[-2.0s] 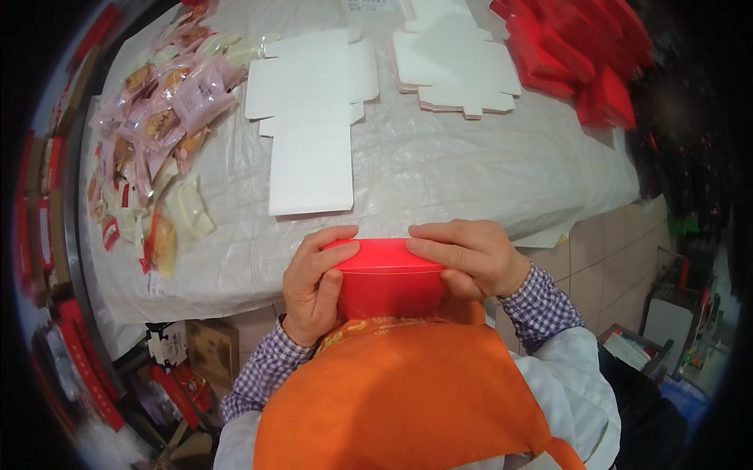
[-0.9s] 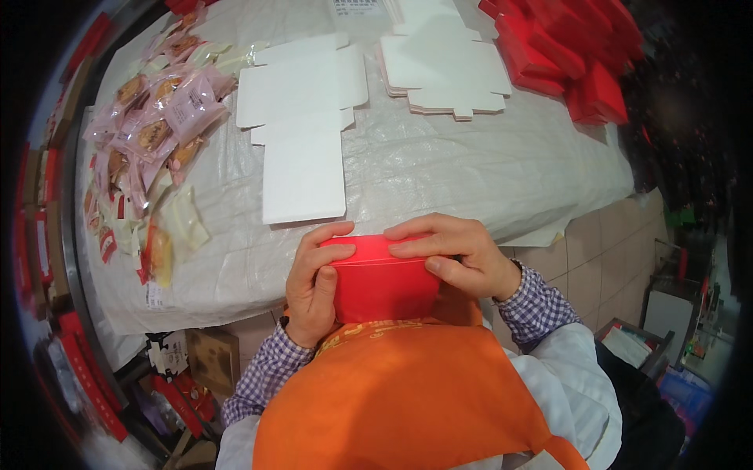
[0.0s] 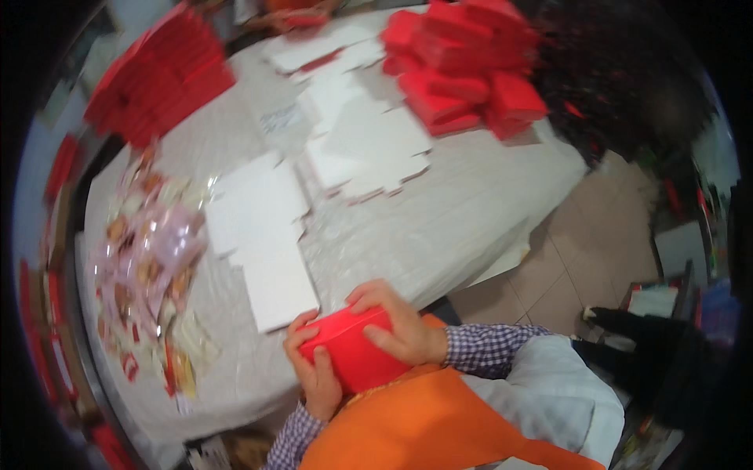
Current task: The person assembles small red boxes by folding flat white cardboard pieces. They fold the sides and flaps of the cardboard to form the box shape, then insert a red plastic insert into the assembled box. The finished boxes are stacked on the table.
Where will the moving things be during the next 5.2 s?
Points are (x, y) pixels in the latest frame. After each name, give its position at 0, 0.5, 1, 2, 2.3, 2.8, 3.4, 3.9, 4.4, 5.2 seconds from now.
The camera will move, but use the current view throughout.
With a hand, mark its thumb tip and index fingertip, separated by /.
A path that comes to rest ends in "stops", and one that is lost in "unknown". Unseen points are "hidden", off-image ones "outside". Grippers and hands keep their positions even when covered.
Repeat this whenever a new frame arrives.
folded red cardboard box: (356, 347) (365, 264) (527, 95) (518, 93) stops
left hand: (321, 344)/(312, 328) (300, 276)/(280, 246) (306, 319)/(285, 296) (290, 319)/(261, 292) (294, 319)/(268, 292) (288, 316)/(259, 290) (288, 315)/(258, 289) (288, 316)/(258, 290) (287, 317)/(257, 290) (270, 319)/(236, 301)
right hand: (366, 329)/(358, 309) (394, 274)/(393, 230) (546, 103)/(544, 102) (317, 325)/(282, 292) (311, 315)/(290, 288) (308, 310)/(291, 287) (305, 309)/(299, 292) (305, 309)/(299, 292) (295, 312)/(297, 292) (299, 277)/(293, 270)

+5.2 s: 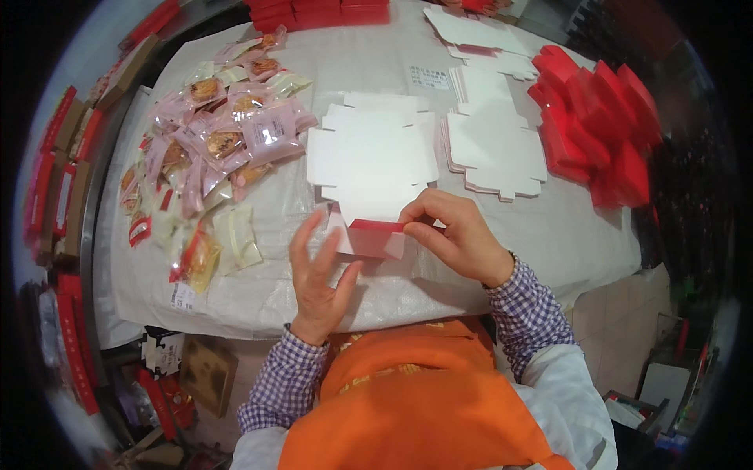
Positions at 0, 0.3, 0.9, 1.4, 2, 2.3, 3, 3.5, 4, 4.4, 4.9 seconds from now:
red and white cardboard box blank: (372, 179) (374, 201) (372, 212) (375, 216) (374, 243) (389, 282) (406, 310) (410, 308) stops
left hand: (346, 257)/(337, 223) (355, 247)/(358, 226) (367, 274)/(368, 265) (385, 286)/(386, 277) (370, 271)/(366, 259) (381, 291)/(376, 279) (399, 319)/(394, 299) (405, 327)/(400, 299) (401, 321)/(402, 302) (403, 323)/(404, 304) (396, 300)/(400, 291)
right hand: (411, 231)/(408, 222) (420, 244)/(415, 225) (409, 269)/(411, 261) (382, 156)/(379, 134) (390, 194)/(365, 180) (405, 240)/(384, 221) (432, 294)/(418, 274) (430, 291)/(420, 271) (430, 296)/(419, 279) (433, 294)/(423, 279) (435, 282)/(423, 270)

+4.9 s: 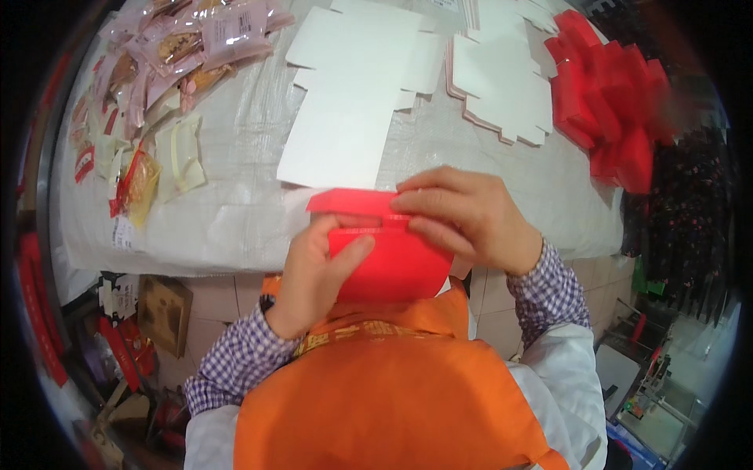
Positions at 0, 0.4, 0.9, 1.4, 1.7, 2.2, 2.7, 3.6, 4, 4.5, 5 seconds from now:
red and white cardboard box blank: (386, 250) (388, 226) (384, 266) (384, 265) (381, 267) (379, 267) (381, 271) (381, 272) (401, 238) (370, 224) (390, 273)
left hand: (365, 238)/(371, 226) (364, 175)/(375, 172) (364, 237)/(375, 225) (368, 254)/(367, 226) (364, 254)/(363, 222) (346, 254)/(361, 239) (346, 259)/(367, 256) (344, 262)/(369, 257) (381, 206)/(389, 197) (308, 214)/(296, 167) (329, 241)/(327, 228)
right hand: (419, 222)/(406, 203) (403, 165)/(391, 156) (418, 231)/(407, 218) (421, 238)/(415, 232) (417, 241)/(411, 235) (417, 243)/(396, 237) (423, 251)/(395, 242) (427, 287)/(383, 245) (422, 206)/(376, 139) (435, 198)/(435, 143) (454, 228)/(440, 219)

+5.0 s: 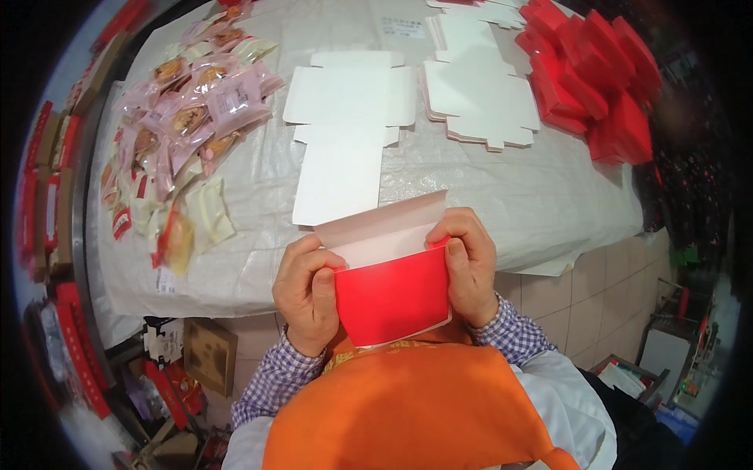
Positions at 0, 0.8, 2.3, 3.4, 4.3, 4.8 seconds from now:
left hand: (333, 267)/(335, 258) (330, 296)/(343, 248) (337, 279)/(358, 252) (342, 271)/(356, 251) (345, 264)/(358, 249) (351, 263)/(357, 246)
right hand: (446, 241)/(433, 235) (452, 254)/(428, 235) (436, 252)/(415, 238) (443, 253)/(409, 244) (445, 251)/(441, 245) (433, 248)/(412, 239)

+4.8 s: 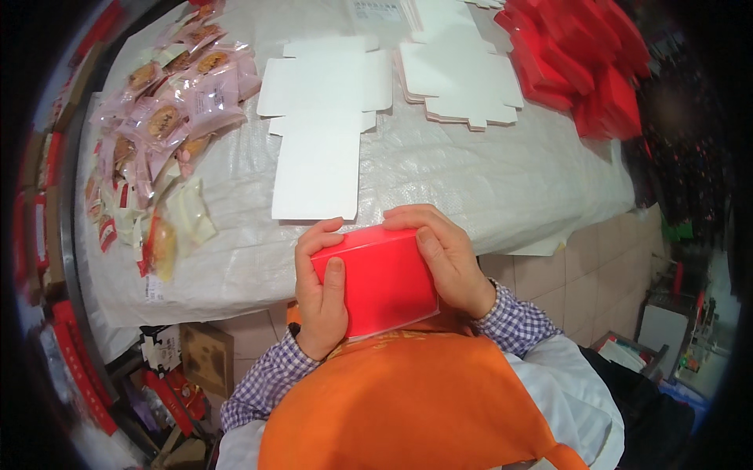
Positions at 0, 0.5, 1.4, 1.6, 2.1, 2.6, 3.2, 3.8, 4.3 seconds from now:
red and white cardboard box blank: (380, 280) (400, 146) (385, 277) (380, 280) (343, 262) (336, 270) (364, 283) (382, 295) (390, 285)
pink wrapped pastry packet: (214, 102) (214, 102) (214, 102) (214, 102) (214, 102) (206, 111) (334, 240) (367, 284) (390, 268)
left hand: (332, 255)/(338, 236) (254, 213)/(242, 171) (333, 278)/(334, 247) (329, 264)/(333, 265) (291, 261)/(301, 272) (289, 274)/(298, 280) (324, 271)/(320, 261) (352, 293)/(335, 260) (330, 291)/(342, 276)
right hand: (416, 233)/(394, 225) (461, 152)/(451, 126) (437, 235)/(420, 229) (433, 231)/(423, 247) (315, 121)/(305, 105) (231, 113)/(213, 91) (381, 258)/(334, 215) (399, 270)/(377, 256) (444, 238)/(428, 229)

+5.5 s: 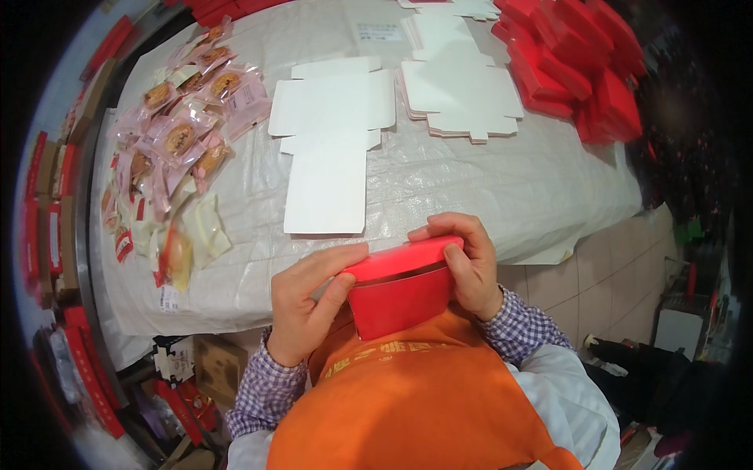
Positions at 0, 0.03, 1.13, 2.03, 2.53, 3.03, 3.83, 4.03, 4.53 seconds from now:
left hand: (351, 275)/(360, 253) (351, 274)/(360, 254) (358, 282)/(373, 264) (378, 295)/(342, 230) (343, 287)/(341, 252) (352, 277)/(361, 272) (352, 290)/(353, 284) (352, 290)/(350, 285) (351, 277)/(369, 264)
right hand: (444, 246)/(428, 223) (444, 247)/(429, 223) (442, 275)/(421, 258) (433, 266)/(376, 251) (434, 254)/(385, 234) (432, 255)/(379, 239) (440, 266)/(381, 249) (439, 270)/(381, 251) (433, 273)/(390, 248)

